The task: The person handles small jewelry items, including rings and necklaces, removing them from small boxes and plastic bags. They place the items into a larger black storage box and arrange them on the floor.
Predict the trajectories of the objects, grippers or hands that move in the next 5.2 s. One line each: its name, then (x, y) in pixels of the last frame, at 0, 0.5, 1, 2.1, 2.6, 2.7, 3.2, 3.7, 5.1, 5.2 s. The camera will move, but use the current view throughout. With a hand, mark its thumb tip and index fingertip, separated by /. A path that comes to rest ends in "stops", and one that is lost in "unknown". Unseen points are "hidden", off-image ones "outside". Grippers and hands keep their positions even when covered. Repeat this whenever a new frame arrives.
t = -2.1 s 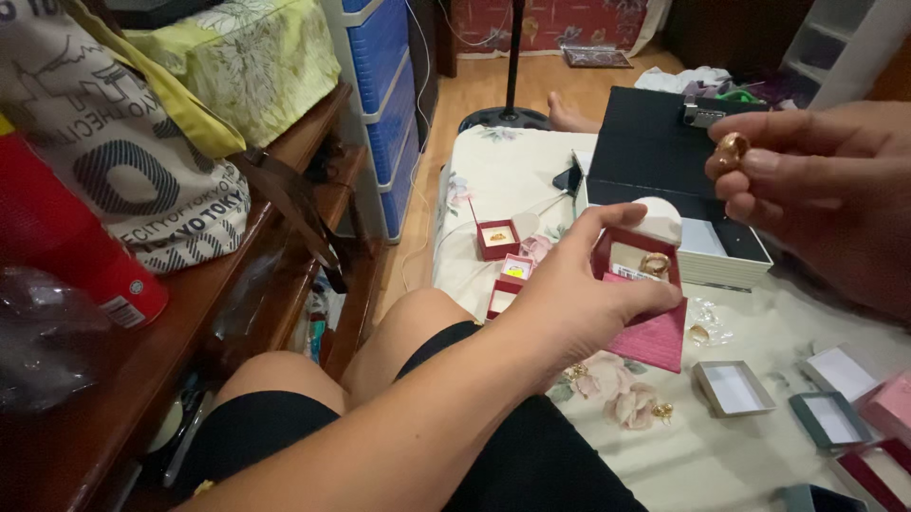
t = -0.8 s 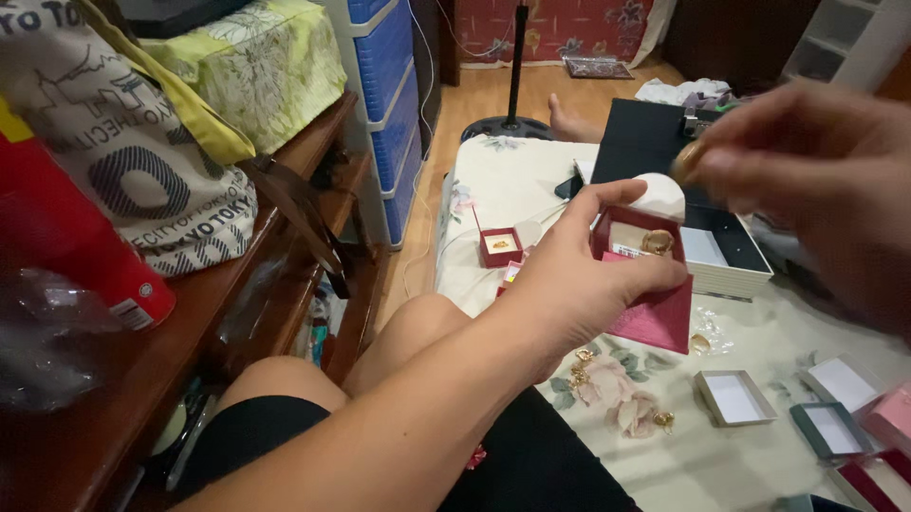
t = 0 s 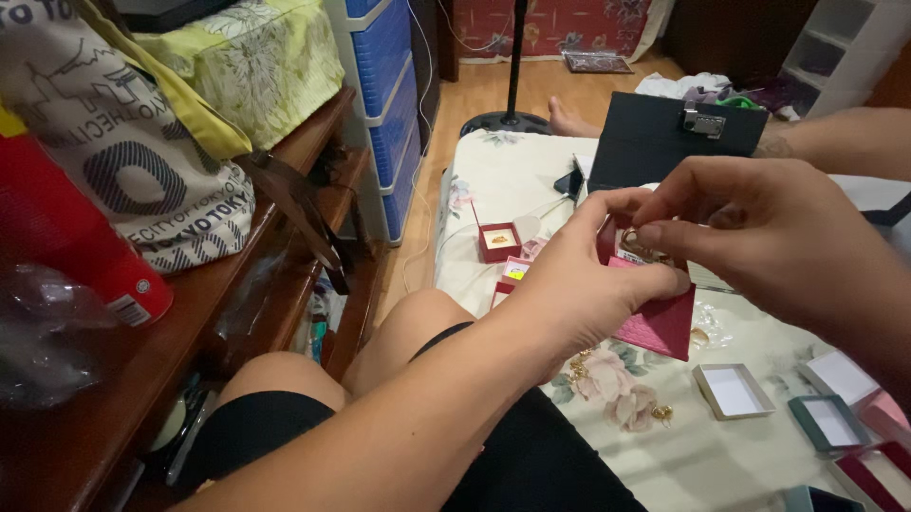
red jewelry box with cream flap: (648, 262) (647, 266) (636, 257) (607, 288) (618, 288) (618, 289) (620, 288) (601, 270) (600, 300) (600, 303)
gold hoop earring: (633, 238) (624, 245) (622, 243) (596, 281) hidden hidden hidden hidden (590, 273) (583, 274)
left hand: (681, 280)/(658, 206) (682, 282)/(652, 206) (668, 278)/(631, 204) (562, 244)/(596, 249) (601, 258)/(605, 256) (604, 264)/(606, 255) (575, 252)/(605, 258) (558, 234)/(581, 248) (558, 251)/(575, 259) (559, 253)/(585, 259)
right hand: (645, 232)/(653, 233) (647, 246)/(652, 244) (698, 240)/(690, 239) (667, 294)/(652, 287) (645, 273)/(638, 253) (641, 269)/(630, 248) (659, 281)/(655, 263) (678, 276)/(645, 290) (587, 286)/(596, 276) (581, 286)/(590, 277)

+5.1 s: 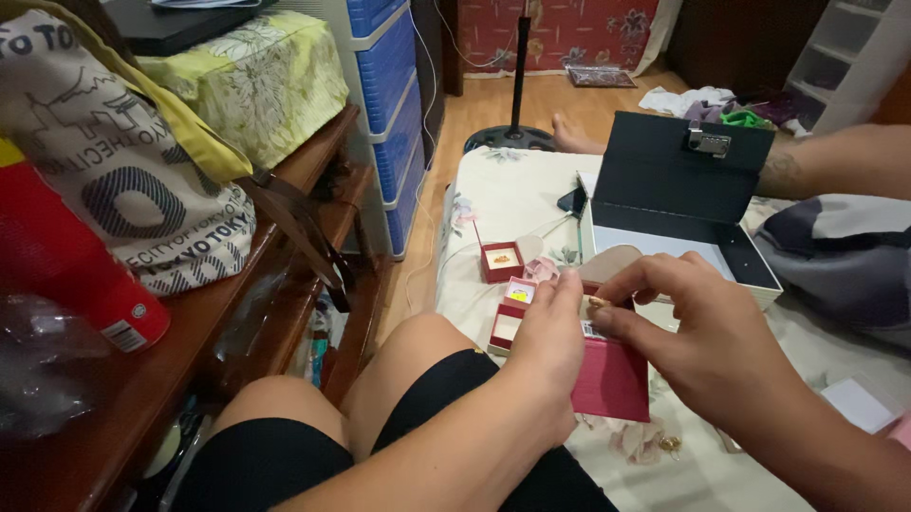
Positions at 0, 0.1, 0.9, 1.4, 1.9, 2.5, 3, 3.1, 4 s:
red jewelry box with cream flap: (608, 327) (608, 330) (603, 331) (605, 334) (605, 332) (627, 314) (629, 329) (629, 329) (758, 319)
gold hoop earring: (598, 302) (591, 302) (580, 313) (585, 317) (583, 314) hidden hidden hidden hidden
left hand: (564, 276)/(581, 283) (565, 278)/(591, 284) (553, 285)/(579, 281) (558, 287)/(579, 286) (557, 286)/(582, 286) (574, 290)/(613, 298) (593, 298)/(634, 305) (590, 296)/(630, 305) (626, 293)/(625, 305)
right hand: (595, 315)/(604, 305) (589, 316)/(598, 305) (597, 322)/(609, 312) (604, 320)/(615, 307) (620, 331)/(625, 321) (653, 315)/(655, 303) (659, 329)/(655, 302) (662, 331)/(655, 309) (781, 303)/(768, 314)

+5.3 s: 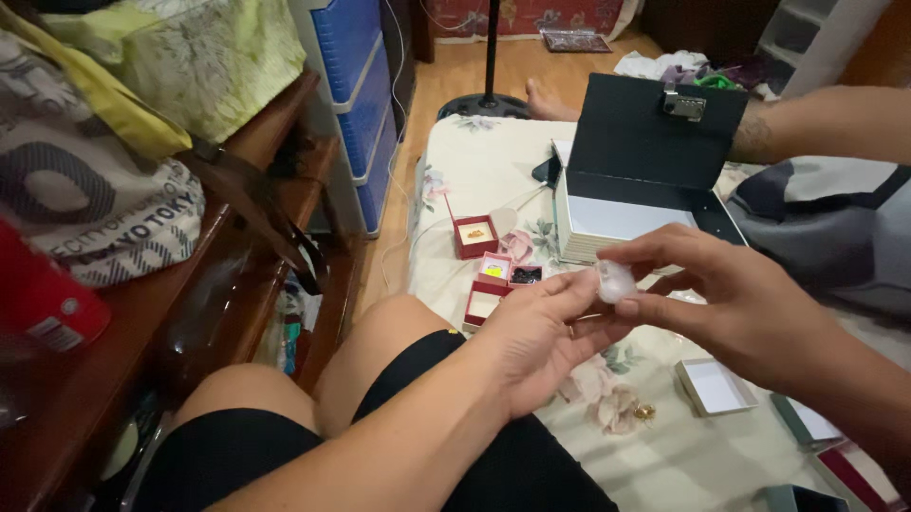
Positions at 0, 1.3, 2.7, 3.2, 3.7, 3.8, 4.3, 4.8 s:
small clear plastic case with cotton: (615, 282) (630, 228) (611, 221) (622, 237) (619, 275) (625, 279) (615, 279) (623, 289)
thin gold chain necklace: hidden hidden hidden hidden hidden hidden (649, 258) (662, 241)
left hand: (586, 272)/(615, 274) (645, 208)/(659, 217) (620, 217)/(612, 175) (631, 250)/(608, 184) (615, 265)/(603, 210) (619, 263)/(610, 212) (597, 272)/(621, 271) (609, 280)/(632, 271)
right hand: (625, 305)/(606, 264) (638, 256)/(631, 210) (647, 215)/(643, 201) (669, 173)/(669, 172) (639, 287)/(628, 267) (637, 295)/(640, 275) (693, 216)/(682, 229) (736, 159)/(712, 170)

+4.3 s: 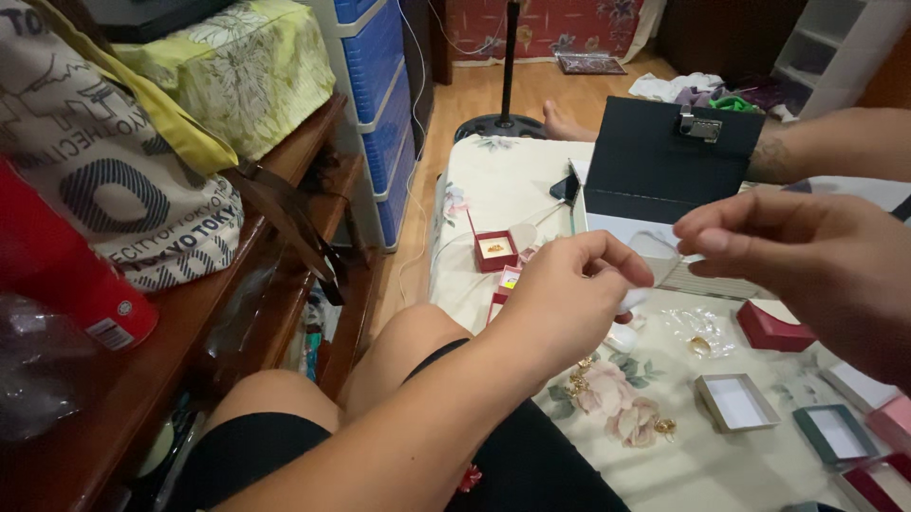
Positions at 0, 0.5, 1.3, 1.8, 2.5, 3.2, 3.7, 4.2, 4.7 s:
small clear plastic case with cotton: (636, 290) (643, 300) (654, 339) (660, 363) stops
thin gold chain necklace: (669, 272) (681, 255) (733, 306) (734, 284) (735, 278) (703, 304) (716, 297) (705, 302) (789, 310)
left hand: (618, 284)/(642, 283) (630, 291)/(653, 283) (649, 382)/(647, 361) (740, 279)/(728, 272) (760, 254)/(740, 247) (737, 268)/(728, 276) (770, 242)/(763, 256) (764, 237)/(755, 250) (824, 183)/(800, 183)
right hand: (712, 232)/(701, 244) (753, 179)/(729, 188) (823, 208)/(795, 221) (831, 189)/(803, 201) (841, 160)/(800, 178) (809, 194)/(777, 211) (837, 163)/(796, 160) (834, 171)/(797, 164) (803, 192)/(784, 177)

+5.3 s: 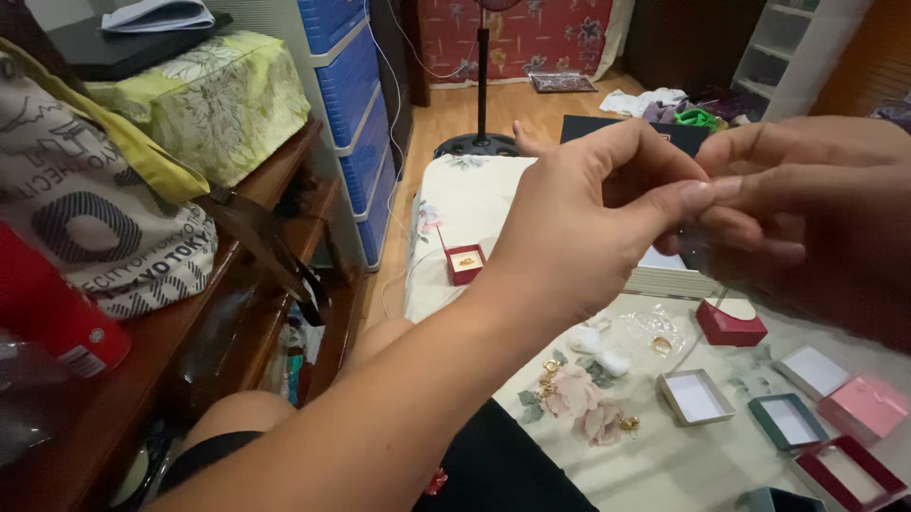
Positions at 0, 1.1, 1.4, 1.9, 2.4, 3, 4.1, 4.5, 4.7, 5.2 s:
thin gold chain necklace: (715, 303) (650, 256) (649, 291) (683, 217) (688, 272) (656, 298) (526, 262) (540, 268) (595, 273) (638, 320)
left hand: (704, 188)/(694, 189) (613, 167)/(617, 185) (677, 177)/(674, 197) (689, 189)/(671, 186) (669, 212)/(663, 208) (625, 204)/(621, 220) (424, 216)/(445, 219) (438, 219)/(460, 221) (536, 220)/(559, 242) (641, 298)/(623, 300)
right hand: (717, 189)/(697, 181) (677, 189)/(681, 199) (706, 158)/(690, 160) (681, 172)/(690, 173) (691, 196)/(680, 187) (674, 217)/(659, 211) (682, 249)/(633, 262) (665, 247)/(639, 258) (628, 252)/(615, 254) (634, 307)/(631, 298)

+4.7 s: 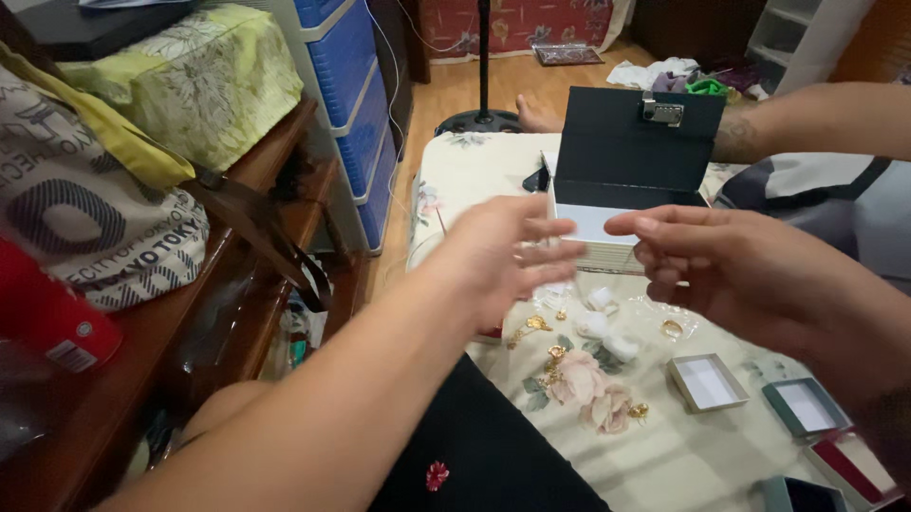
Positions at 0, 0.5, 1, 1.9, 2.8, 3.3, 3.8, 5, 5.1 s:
small clear plastic case with cotton: (621, 346) (621, 346) (621, 346) (638, 328) (622, 327) (623, 338) (622, 343) (618, 336) (618, 334)
thin gold chain necklace: (605, 253) (650, 301) (662, 311) (665, 280) (653, 287) (634, 318) (624, 333) stops
left hand: (543, 198)/(567, 221) (654, 278)/(635, 280) (619, 310)/(599, 324) (626, 323)/(630, 318) (604, 306)/(622, 322) (607, 312)/(625, 332) (610, 315)/(620, 338) (602, 310)/(621, 327) (602, 310)/(617, 331)
right hand: (641, 230)/(626, 232) (647, 287)/(644, 279) (655, 286)/(673, 303) (683, 251)/(694, 266) (668, 247)/(685, 265) (636, 297)/(650, 310) (631, 341)/(635, 329) (646, 303)/(624, 270) (642, 317)/(615, 271)

